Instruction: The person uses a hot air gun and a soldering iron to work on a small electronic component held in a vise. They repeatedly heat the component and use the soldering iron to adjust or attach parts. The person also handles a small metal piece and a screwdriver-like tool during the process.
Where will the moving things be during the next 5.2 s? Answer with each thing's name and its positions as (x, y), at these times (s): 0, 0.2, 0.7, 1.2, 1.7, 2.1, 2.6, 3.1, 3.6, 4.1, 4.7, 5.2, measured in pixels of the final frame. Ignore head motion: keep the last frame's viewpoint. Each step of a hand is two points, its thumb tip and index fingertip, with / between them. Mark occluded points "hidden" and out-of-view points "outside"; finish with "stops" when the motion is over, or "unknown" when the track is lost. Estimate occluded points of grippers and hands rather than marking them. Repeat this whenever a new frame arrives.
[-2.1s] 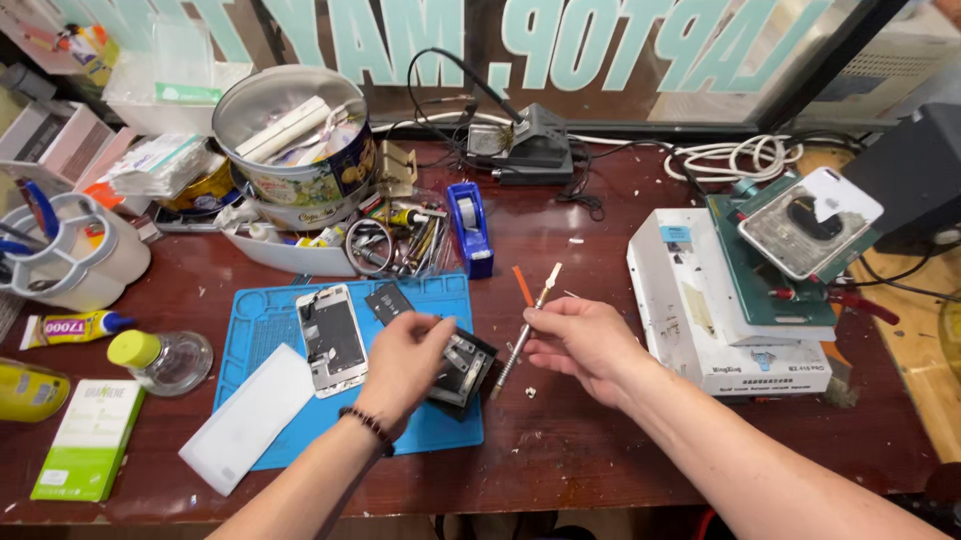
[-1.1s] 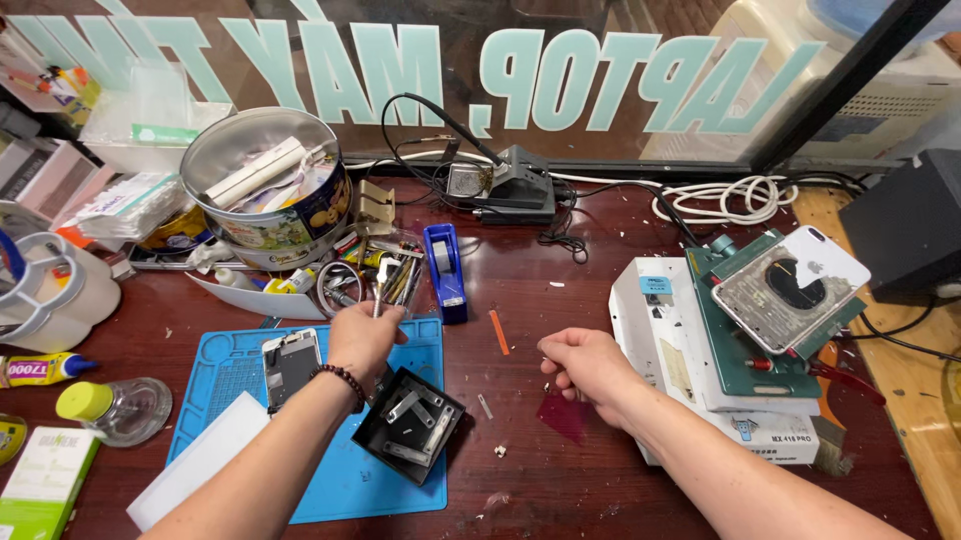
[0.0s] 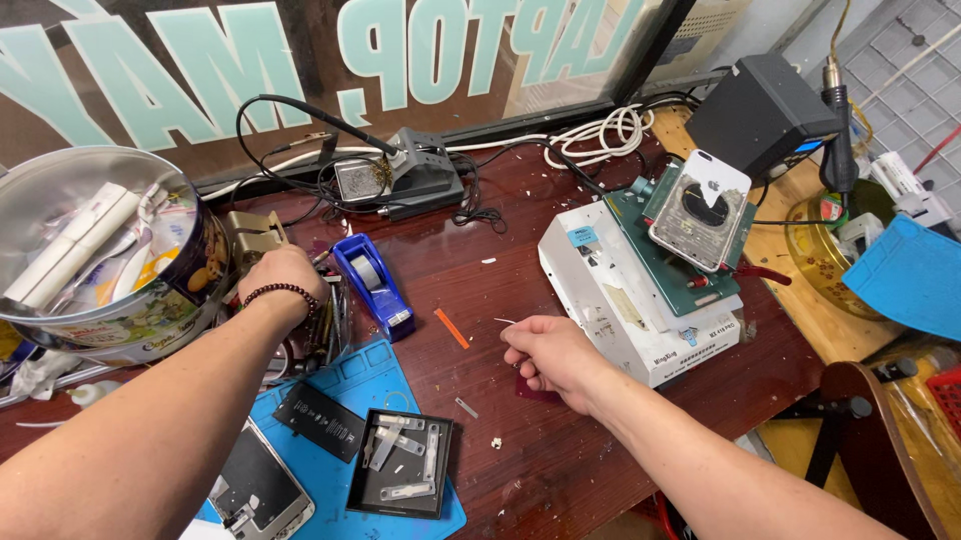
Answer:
metal craft knife handle with brass collet: hidden hidden (298, 189) (431, 303) (451, 349) (471, 331) (476, 325) (464, 342) (472, 323) (460, 331) (450, 326) (450, 355)
curved metal tweezers: hidden hidden (316, 159) (519, 283) (496, 276) (492, 284) (498, 279) (497, 278) (497, 274) (491, 277) (482, 274) (483, 280)
worn flat knife blade: hidden hidden hidden (427, 235) (453, 254) (487, 267) (499, 265) (500, 267) (499, 259) (494, 264) (481, 259) (484, 267)
thin white strip: (505, 320) (499, 320) (509, 324) (522, 328) stops
left hand: (315, 285)/(299, 272) (305, 280)/(294, 267) (322, 198)/(317, 198) (438, 277)/(445, 295) (448, 300)/(476, 304) (484, 313)/(486, 329) (495, 312)/(481, 326) (467, 314)/(473, 322) (480, 315)/(475, 327) (466, 310)/(469, 326) (466, 328)/(457, 335) (456, 315)/(469, 340)
right hand: (507, 335)/(505, 342) (502, 332)/(498, 338) (465, 263)/(462, 249) (518, 304)/(502, 304) (513, 282)/(483, 296) (506, 291)/(508, 321) (508, 280)/(509, 309) (506, 280)/(509, 311) (505, 275)/(506, 304) (498, 280)/(502, 309) stops

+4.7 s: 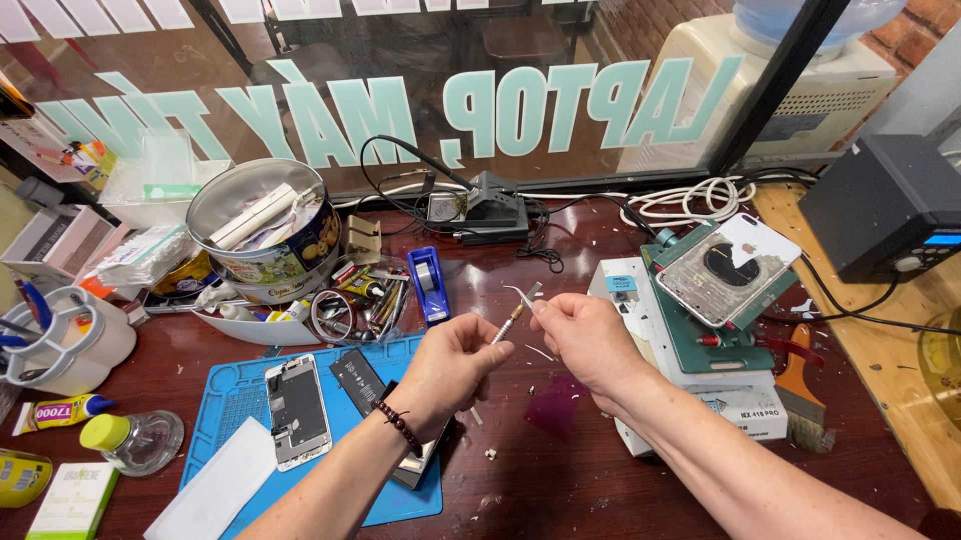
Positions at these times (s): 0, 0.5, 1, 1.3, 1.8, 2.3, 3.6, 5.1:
metal craft knife handle with brass collet: (493, 345) (485, 369) (486, 350) (457, 334) (463, 333) (472, 324) (471, 327) (348, 388)
curved metal tweezers: (530, 305) (531, 310) (527, 306) (531, 302) (510, 309) (514, 312) (516, 305) hidden
worn flat knife blade: (533, 291) (534, 298) (534, 295) (537, 291) (513, 297) (516, 298) (520, 295) (481, 331)
left hand: (506, 350)/(498, 355) (498, 335)/(507, 362) (489, 329)/(494, 341) (485, 326)/(490, 347) (498, 311)/(505, 332) (503, 317)/(514, 336) (504, 323)/(501, 339) (375, 354)/(378, 356)
right hand: (535, 306)/(534, 332) (539, 311)/(538, 338) (533, 309)/(532, 335) (536, 305)/(534, 328) (521, 310)/(523, 334) (523, 315)/(526, 335) (522, 306)/(527, 331) (467, 382)/(468, 373)

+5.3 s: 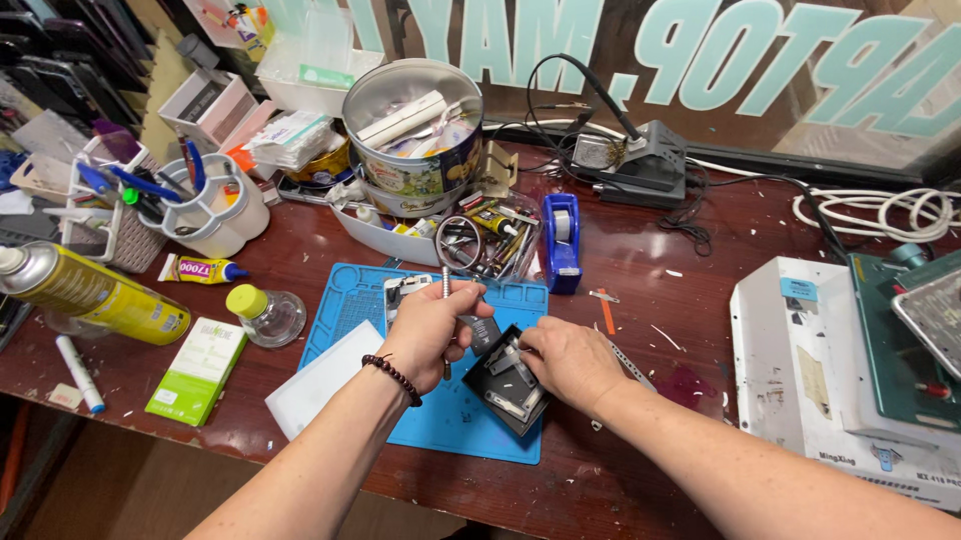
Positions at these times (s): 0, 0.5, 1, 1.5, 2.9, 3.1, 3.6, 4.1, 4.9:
metal craft knife handle with brass collet: (446, 318) (444, 320) (443, 326) (444, 337) (451, 339) (450, 337) (451, 336) (461, 295) (638, 262)
left hand: (474, 289)/(481, 292) (473, 295)/(478, 302) (474, 300)/(480, 306) (473, 310)/(479, 315) (478, 312)/(483, 319) (478, 311)/(483, 316) (478, 308)/(484, 312) (492, 264)/(498, 269) (695, 259)/(699, 270)
right hand: (526, 360)/(530, 350) (524, 365)/(512, 360) (529, 364)/(521, 359) (523, 351)/(518, 346) (524, 351)/(510, 345) (523, 357)/(517, 353) (525, 361)/(526, 357) (534, 295)/(533, 285) (753, 238)/(732, 229)

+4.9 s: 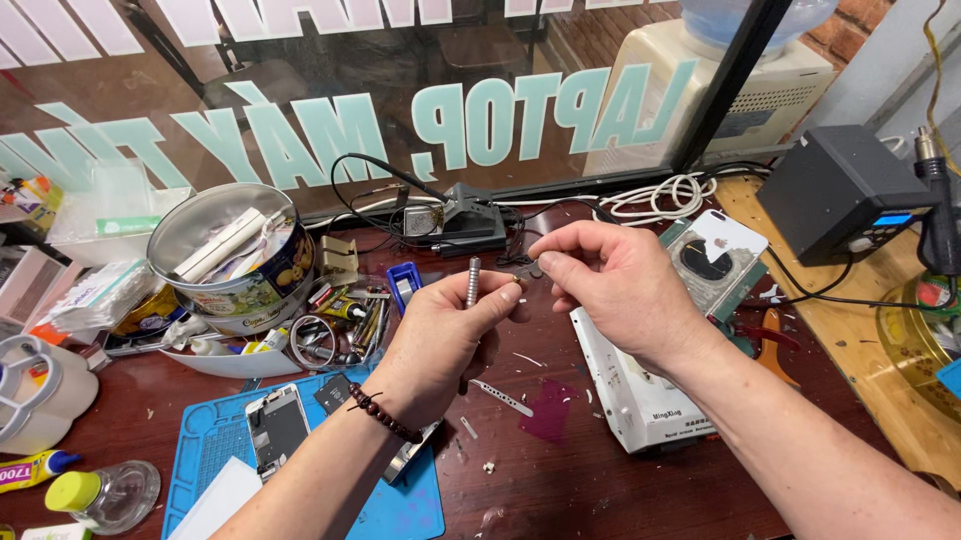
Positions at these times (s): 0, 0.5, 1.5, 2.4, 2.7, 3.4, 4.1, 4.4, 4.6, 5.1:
metal craft knife handle with brass collet: (470, 307) (481, 312) (482, 307) (485, 315) (489, 322) (484, 331) stops
dark steel chisel blade: (533, 270) (537, 284) (537, 288) (553, 270) (557, 278) (559, 278) (563, 274) (563, 270) (563, 271) (563, 278)
left hand: (511, 290)/(522, 296) (525, 301)/(532, 308) (528, 300)/(530, 316) (525, 278)/(524, 295) (519, 292)/(530, 295) (512, 295)/(529, 296) (511, 297)/(529, 292) (511, 293)/(530, 290) (511, 294)/(527, 289) (516, 297)/(534, 294)
right hand: (545, 259)/(531, 256) (554, 269)/(543, 265) (547, 274)/(541, 275) (542, 281)/(541, 297) (547, 288)/(548, 299) (552, 288)/(546, 297) (554, 285)/(545, 294) (553, 280)/(544, 291) (553, 282)/(544, 291) (553, 289)/(544, 296)

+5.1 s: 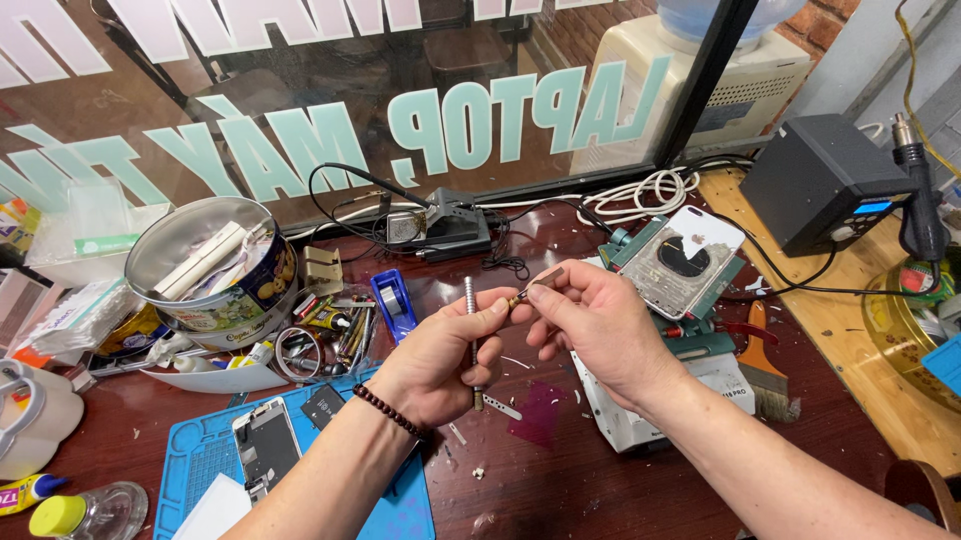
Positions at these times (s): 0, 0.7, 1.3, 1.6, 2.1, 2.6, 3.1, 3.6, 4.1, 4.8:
metal craft knife handle with brass collet: (473, 339) (471, 335) (469, 339) (485, 312) (497, 310) (508, 316) (517, 318) (520, 307) (518, 310) (502, 302)
dark steel chisel blade: (545, 279) (538, 285) (538, 290) (581, 260) (532, 277) (552, 275) (558, 273) (558, 271) (554, 273) (541, 273)
left hand: (500, 301)/(518, 297) (503, 304)/(516, 304) (502, 301)/(505, 310) (496, 290)/(518, 307) (517, 307)/(522, 316) (521, 323)/(506, 331) (537, 323)/(516, 329) (536, 310)/(519, 319) (534, 312)/(519, 328) (520, 310)/(502, 319)
right hand: (536, 290)/(528, 298) (528, 302)/(522, 314) (523, 304)/(516, 307) (560, 261)/(552, 265) (531, 274)/(526, 279) (533, 287)/(531, 296) (535, 280)/(548, 304) (536, 276)/(545, 299) (530, 280)/(544, 303) (535, 278)/(531, 260)

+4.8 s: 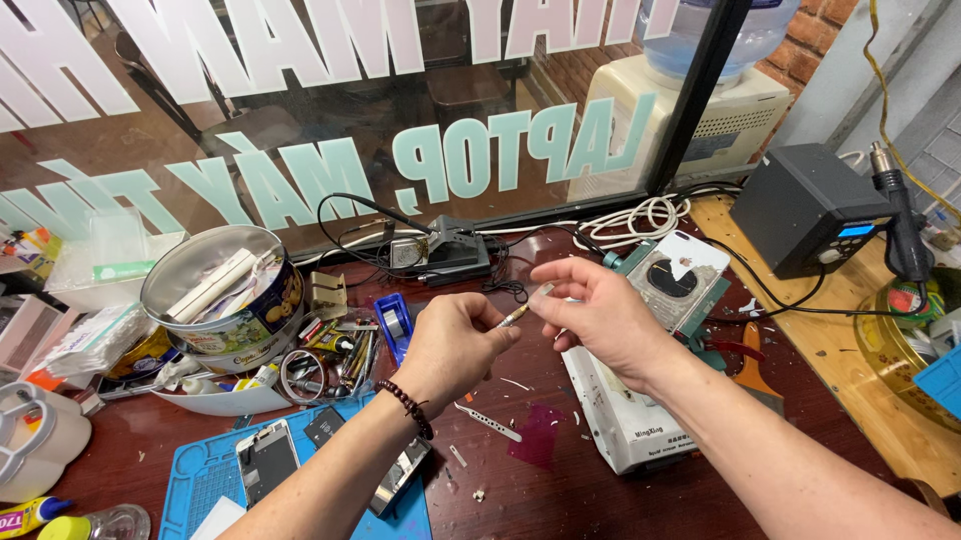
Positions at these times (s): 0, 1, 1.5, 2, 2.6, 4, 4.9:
metal craft knife handle with brass collet: (502, 324) (490, 325) (489, 329) (499, 332) (520, 331) (908, 290) (911, 232)
dark steel chisel blade: (539, 295) (550, 312) hidden hidden hidden (913, 254) (897, 192)
black hot air gun: (898, 213) (898, 213) (898, 213) (898, 213) (898, 213) (853, 227) (834, 201)
left hand: (519, 332)/(502, 340) (499, 336)/(488, 332) (500, 336)/(490, 335) (511, 338)/(501, 335) (530, 339)/(516, 337) (784, 285)/(763, 296) (730, 221)/(724, 223)
right hand: (533, 300)/(529, 283) (537, 317)/(539, 312) (530, 325)/(534, 340) (543, 319)/(548, 331) (556, 316)/(571, 342) (852, 286)/(868, 292) (855, 253)/(883, 228)

